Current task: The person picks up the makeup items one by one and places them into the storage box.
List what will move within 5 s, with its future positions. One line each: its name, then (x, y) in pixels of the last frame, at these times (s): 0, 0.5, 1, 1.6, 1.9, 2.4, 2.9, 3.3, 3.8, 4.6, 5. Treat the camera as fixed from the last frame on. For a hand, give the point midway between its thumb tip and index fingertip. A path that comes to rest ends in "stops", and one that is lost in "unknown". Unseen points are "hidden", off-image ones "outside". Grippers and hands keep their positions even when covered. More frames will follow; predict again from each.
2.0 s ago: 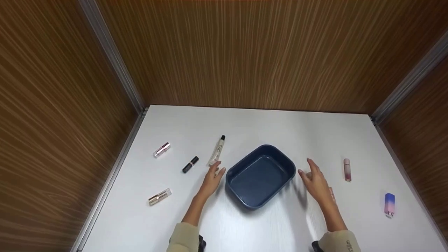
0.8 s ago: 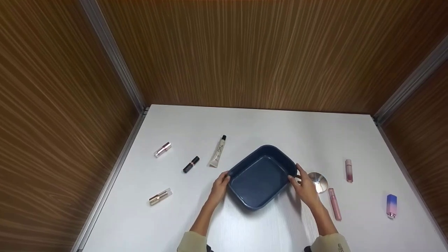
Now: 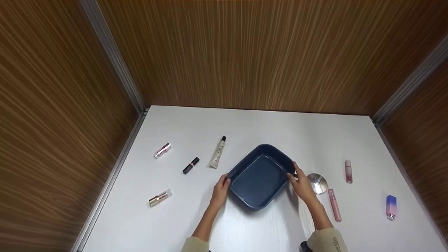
left hand: (233, 175) (234, 176) (234, 177) (236, 181) (236, 179) (236, 180) (240, 182) (239, 179) (241, 180) stops

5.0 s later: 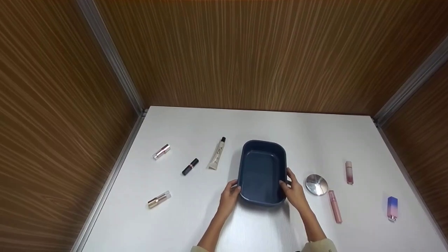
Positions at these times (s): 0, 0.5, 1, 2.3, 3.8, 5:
left hand: (243, 182) (244, 182) (243, 181) (244, 168) (241, 166) (248, 162)

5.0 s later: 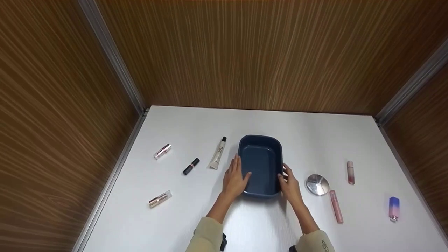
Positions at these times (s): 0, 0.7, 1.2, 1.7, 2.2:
right hand: (285, 167) (293, 167) (302, 166) (310, 167) (317, 169)

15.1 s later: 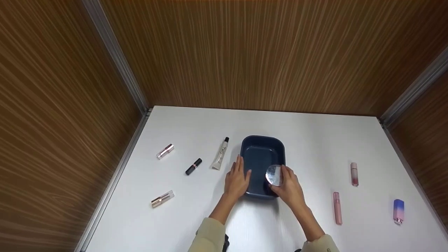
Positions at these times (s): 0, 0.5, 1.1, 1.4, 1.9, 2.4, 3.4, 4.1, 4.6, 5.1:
round silver makeup compact: (275, 175) (273, 174) (270, 173) (269, 174) (267, 174) (265, 174) (262, 178) stops
right hand: (280, 174) (278, 172) (275, 172) (274, 173) (273, 173) (270, 172) stops

